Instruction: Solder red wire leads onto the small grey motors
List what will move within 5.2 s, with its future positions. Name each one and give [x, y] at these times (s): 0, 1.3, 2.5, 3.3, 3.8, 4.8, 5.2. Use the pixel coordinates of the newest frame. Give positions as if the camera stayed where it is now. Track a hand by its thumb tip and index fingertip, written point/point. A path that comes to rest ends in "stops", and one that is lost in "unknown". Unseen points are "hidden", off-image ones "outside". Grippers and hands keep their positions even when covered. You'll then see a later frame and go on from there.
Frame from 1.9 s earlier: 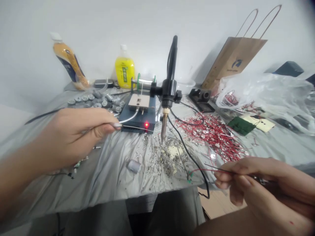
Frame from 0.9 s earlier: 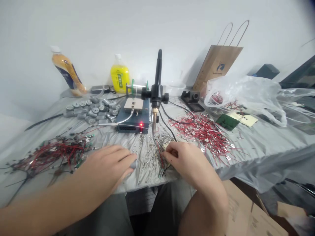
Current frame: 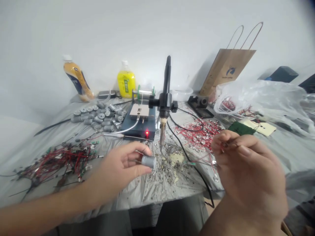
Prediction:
small grey motor: [148, 161] [153, 157] [152, 155] [150, 152] [151, 152] [153, 149] [152, 149]
black wire lead with small green board: [204, 157] [205, 163] [181, 168] [187, 164] [183, 146] [178, 146] [176, 151]
left hand: [153, 168]/[147, 158] [155, 163]/[153, 155] [153, 159]/[152, 150] [156, 156]/[152, 148] [153, 156]/[152, 147] [157, 150]/[154, 144] [155, 150]/[153, 143]
right hand: [234, 144]/[236, 148] [203, 145]/[202, 150] [185, 153]/[181, 158] [188, 149]/[189, 145] [191, 148]/[193, 147] [183, 147]/[187, 149] [178, 152]/[182, 149]

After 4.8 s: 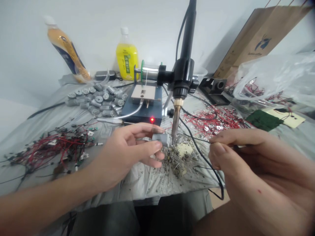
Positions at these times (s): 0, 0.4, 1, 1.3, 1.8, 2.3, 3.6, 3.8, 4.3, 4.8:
black wire lead with small green board: [203, 140] [200, 147] [196, 151] [196, 153] [195, 153] [194, 153] [192, 148] stops
left hand: [166, 142]/[162, 133] [164, 142]/[160, 132] [164, 145]/[163, 134] [163, 147]/[162, 135] [164, 145]/[162, 135] [164, 148]/[162, 135] [162, 147]/[161, 134] [161, 146]/[161, 135] [163, 149]/[162, 134] [163, 149]/[162, 134]
right hand: [205, 140]/[209, 143] [197, 147]/[202, 143] [204, 153]/[204, 158] [204, 156]/[202, 160] [206, 153]/[205, 162] [204, 157]/[204, 166] [199, 156]/[199, 154] [200, 154]/[201, 152] [199, 156]/[199, 156] [199, 154]/[199, 155]

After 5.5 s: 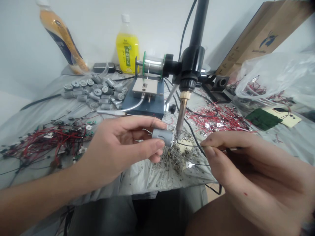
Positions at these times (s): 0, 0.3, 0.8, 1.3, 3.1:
small grey motor: [162, 137] [162, 140] [161, 143] [163, 140] [164, 137]
left hand: [167, 144]/[166, 129] [166, 149]/[165, 133] [163, 147]/[162, 136] [168, 144]/[166, 131] [167, 141]/[167, 128]
right hand: [204, 153]/[206, 153] [204, 154]/[206, 157] [206, 147]/[207, 153] [209, 150]/[212, 150] [205, 149]/[207, 152]

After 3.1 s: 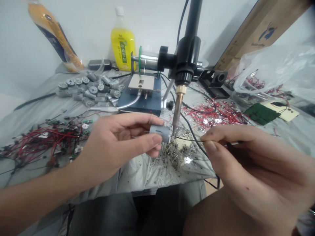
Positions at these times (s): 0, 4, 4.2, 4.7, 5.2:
black wire lead with small green board: [196, 140] [192, 139] [193, 139] [191, 139] [190, 140]
left hand: [163, 138]/[163, 124] [157, 140]/[161, 122] stops

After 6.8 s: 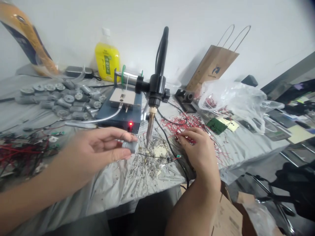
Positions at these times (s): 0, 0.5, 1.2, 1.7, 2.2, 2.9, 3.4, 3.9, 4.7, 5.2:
small grey motor: [129, 146] [133, 146] [133, 147] [136, 146] [135, 147] [135, 152] [135, 152] [135, 149] stops
black wire lead with small green board: [160, 157] [163, 155] [164, 160] [163, 155] [162, 156] [162, 164] [162, 164] [162, 160] [158, 156] [157, 156]
red wire lead: [184, 137] [188, 138] [190, 140] [197, 137] [173, 140] [168, 146] [168, 147] [163, 149] [154, 149] [154, 148]
left hand: [131, 150]/[129, 139] [137, 151]/[133, 139] [140, 155]/[133, 147] [141, 154]/[137, 139] [141, 154]/[138, 139] [139, 152]/[138, 144] [140, 155]/[139, 145] [140, 156]/[138, 142] stops
right hand: [177, 133]/[181, 136] [187, 136]/[185, 130] [193, 137]/[192, 132] [191, 140]/[197, 118] [171, 157]/[175, 138] [178, 152]/[174, 156] [178, 151]/[174, 156] [174, 151]/[167, 154] [163, 152]/[159, 154] [162, 153]/[157, 154]

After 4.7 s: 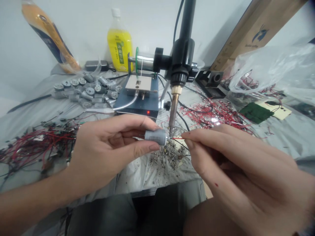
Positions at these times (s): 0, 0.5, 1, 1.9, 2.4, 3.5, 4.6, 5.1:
red wire lead: [180, 138] [179, 138] [207, 132] [186, 137] [186, 135] [186, 138] [183, 137] [184, 136]
right hand: [192, 142]/[186, 144] [190, 143]/[184, 144] [212, 147]/[216, 117] [205, 140]/[197, 150] [203, 137]/[197, 147] [207, 137]/[195, 146] [199, 139]/[190, 146] [205, 138]/[197, 150]

